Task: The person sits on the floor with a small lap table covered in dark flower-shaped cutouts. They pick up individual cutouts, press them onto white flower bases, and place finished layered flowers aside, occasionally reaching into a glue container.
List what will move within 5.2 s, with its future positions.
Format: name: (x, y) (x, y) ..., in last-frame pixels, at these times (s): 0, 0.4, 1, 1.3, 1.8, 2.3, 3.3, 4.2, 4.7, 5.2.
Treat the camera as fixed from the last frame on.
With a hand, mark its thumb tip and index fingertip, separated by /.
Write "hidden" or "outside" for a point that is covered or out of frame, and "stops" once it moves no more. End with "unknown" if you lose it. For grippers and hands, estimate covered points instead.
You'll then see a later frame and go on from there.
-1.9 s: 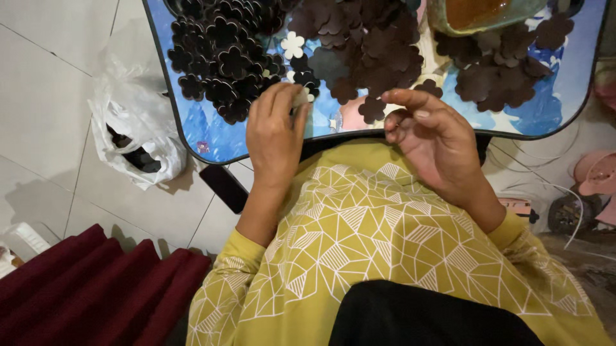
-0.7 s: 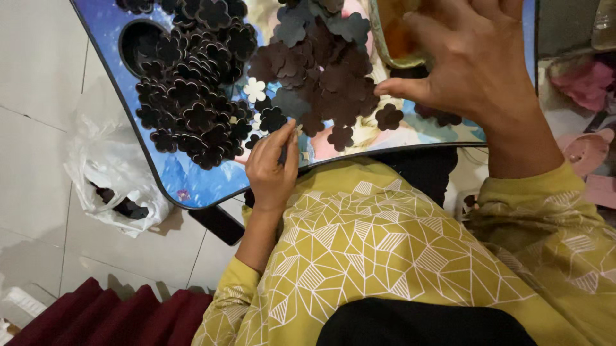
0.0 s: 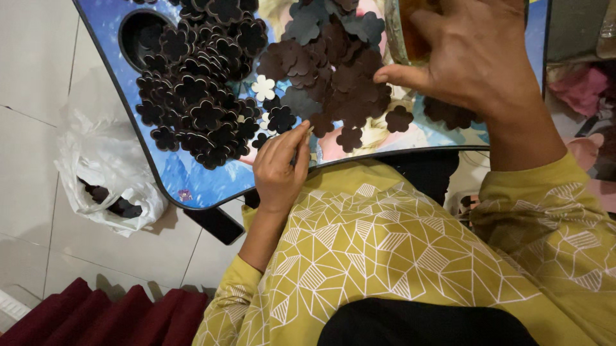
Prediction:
small black-and-white flower cutout: (309, 128) (309, 131) (343, 160) (352, 164) (353, 166) (354, 168) (410, 144) (408, 154) (396, 166) (393, 164)
brown flower cutout: hidden hidden hidden hidden hidden hidden hidden (380, 133) (384, 159) (380, 163)
left hand: (307, 137)/(305, 124) (303, 139)/(301, 122) (328, 166)/(306, 122) (337, 170)/(316, 126) (338, 169)/(313, 127) (339, 170)/(317, 128) (362, 131)/(361, 117) (368, 134)/(361, 128) (375, 167)/(380, 134) (369, 162)/(380, 150)
right hand: (390, 84)/(430, 33) (415, 121)/(460, 64) (381, 184)/(358, 170) (375, 179)/(351, 168) (369, 174)/(357, 165) (421, 162)/(419, 158) (424, 150)/(465, 117) (424, 151)/(447, 109) (409, 161)/(420, 112) (406, 160)/(416, 109)

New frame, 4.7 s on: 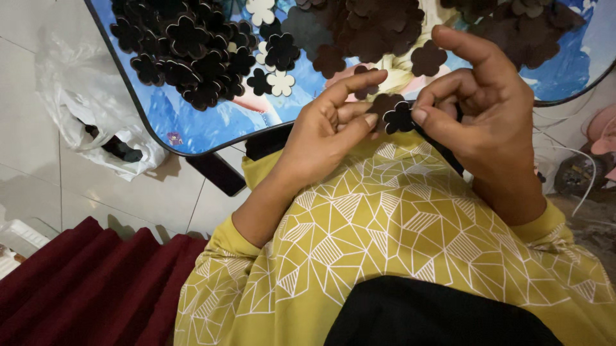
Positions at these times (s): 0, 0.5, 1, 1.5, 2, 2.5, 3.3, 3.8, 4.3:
small black-and-white flower cutout: (399, 117) (397, 115) (394, 115) (394, 93) (394, 86) (390, 82) (385, 81) stops
brown flower cutout: (386, 109) (382, 114) (382, 115) (385, 89) (384, 82) stops
left hand: (373, 118)/(384, 74) (367, 112)/(383, 97) (367, 111)/(379, 77) (363, 95)/(362, 53) (357, 95)/(358, 54) (360, 93)/(360, 52) (376, 103)/(362, 59) (364, 91)/(353, 47) (367, 91)/(357, 49)
right hand: (418, 112)/(442, 43) (413, 111)/(437, 38) (416, 109)/(436, 37) (416, 93)/(451, 35) (413, 87)/(457, 30) (411, 85)/(452, 34) (404, 86)/(447, 31) (411, 80)/(445, 28) (404, 102)/(437, 37)

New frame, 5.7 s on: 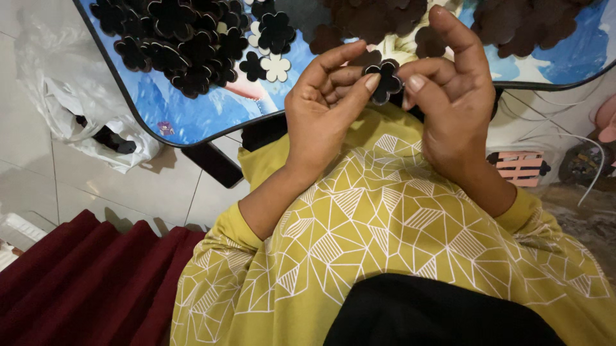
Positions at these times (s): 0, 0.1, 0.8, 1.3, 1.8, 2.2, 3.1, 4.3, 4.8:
small black-and-white flower cutout: (384, 81) (384, 81) (388, 83) (394, 79) (396, 77) (393, 76) (394, 77) outside outside
brown flower cutout: (383, 81) (383, 81) (387, 83) (393, 79) (395, 77) (393, 76) (394, 77) outside outside
left hand: (371, 84)/(359, 49) (373, 83)/(362, 51) (378, 87)/(366, 49) (358, 74)/(359, 50) (382, 91)/(367, 41) (382, 84)/(366, 38) (326, 98)/(322, 38) outside outside
right hand: (411, 78)/(440, 20) (408, 82)/(439, 22) (400, 81)/(438, 25) (409, 76)/(444, 25) (411, 73)/(442, 21) (406, 77)/(443, 15) (346, 110)/outside outside outside

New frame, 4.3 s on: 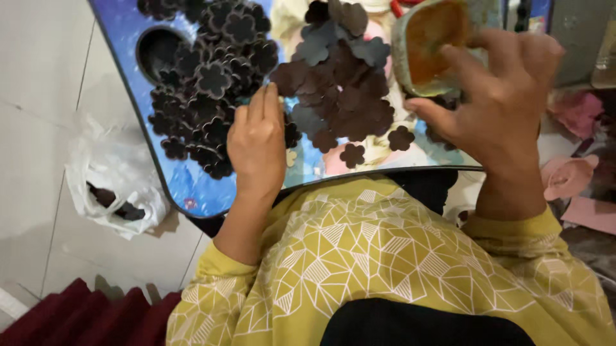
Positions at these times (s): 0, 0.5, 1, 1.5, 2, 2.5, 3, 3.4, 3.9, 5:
small black-and-white flower cutout: hidden hidden (293, 99) (346, 151) (369, 185) (373, 200) (375, 212) (382, 219) (417, 179) (449, 179)
left hand: (277, 104)/(271, 83) (285, 104)/(275, 79) (288, 104)/(282, 75) (333, 156)/(312, 115) (358, 192)/(349, 150) (359, 202)/(352, 163) (360, 211)/(355, 171) (364, 213)/(364, 175) (356, 162)/(355, 148) (395, 152)/(403, 138)
right hand: (418, 112)/(454, 63) (409, 95)/(448, 51) (422, 122)/(466, 71) (416, 191)/(437, 149) (392, 200)/(372, 190) (391, 218)/(372, 209) (391, 223)/(371, 216) (399, 209)/(399, 209) (426, 179)/(458, 154) (465, 176)/(481, 146)

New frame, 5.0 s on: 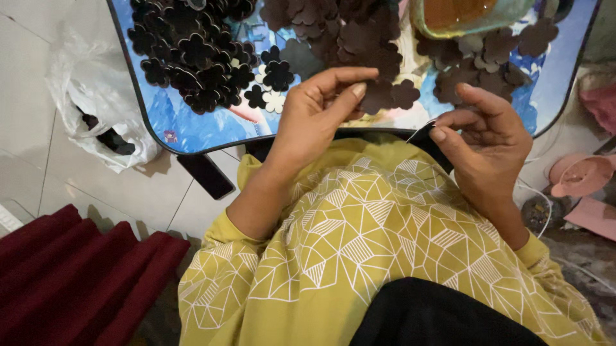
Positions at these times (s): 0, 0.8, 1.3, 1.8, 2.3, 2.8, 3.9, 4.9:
small black-and-white flower cutout: (421, 131) (310, 143) (303, 134) (304, 140) (292, 142) (288, 141) (293, 138) (301, 126)
brown flower cutout: (376, 95) (302, 140) (300, 134) (301, 140) (290, 142) (287, 141) (292, 138) (300, 125)
left hand: (359, 87)/(372, 72) (285, 133)/(297, 111) (285, 126)/(300, 95) (282, 129)/(296, 97) (272, 133)/(281, 96) (276, 143)/(276, 92) (275, 142)/(276, 93) (284, 134)/(283, 91)
right hand: (439, 130)/(464, 95) (320, 141)/(331, 92) (309, 133)/(318, 81) (311, 138)/(320, 82) (297, 138)/(306, 87) (293, 140)/(303, 90) (297, 139)/(312, 87) (308, 126)/(326, 85)

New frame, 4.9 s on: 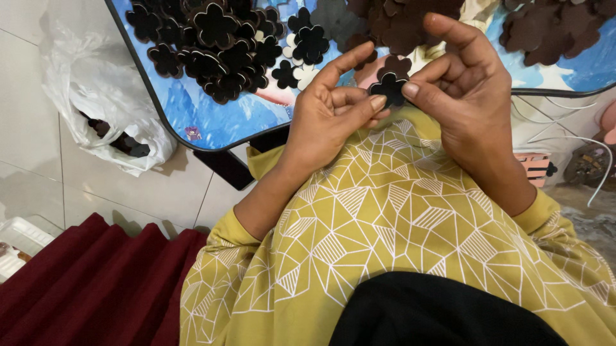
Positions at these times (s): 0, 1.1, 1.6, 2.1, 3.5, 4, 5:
small black-and-white flower cutout: (389, 90) (401, 91) (396, 93) (387, 91) (184, 1) stops
brown flower cutout: (388, 90) (400, 91) (396, 93) (387, 91) (184, 1) stops
small black-and-white flower cutout: (310, 44) (310, 44) (310, 44) (310, 44) (310, 44) (313, 45) (390, 67)
left hand: (378, 102)/(367, 48) (388, 94)/(372, 31) (388, 90)/(371, 32) (376, 91)/(357, 30) (317, 83)/(305, 51) (316, 62)/(307, 36) (382, 71)/outside
right hand: (409, 89)/(433, 30) (409, 92)/(430, 32) (400, 114)/(427, 33) (382, 114)/(410, 27) (458, 81)/(452, 37) (460, 85)/(434, 60) (418, 85)/(398, 68)

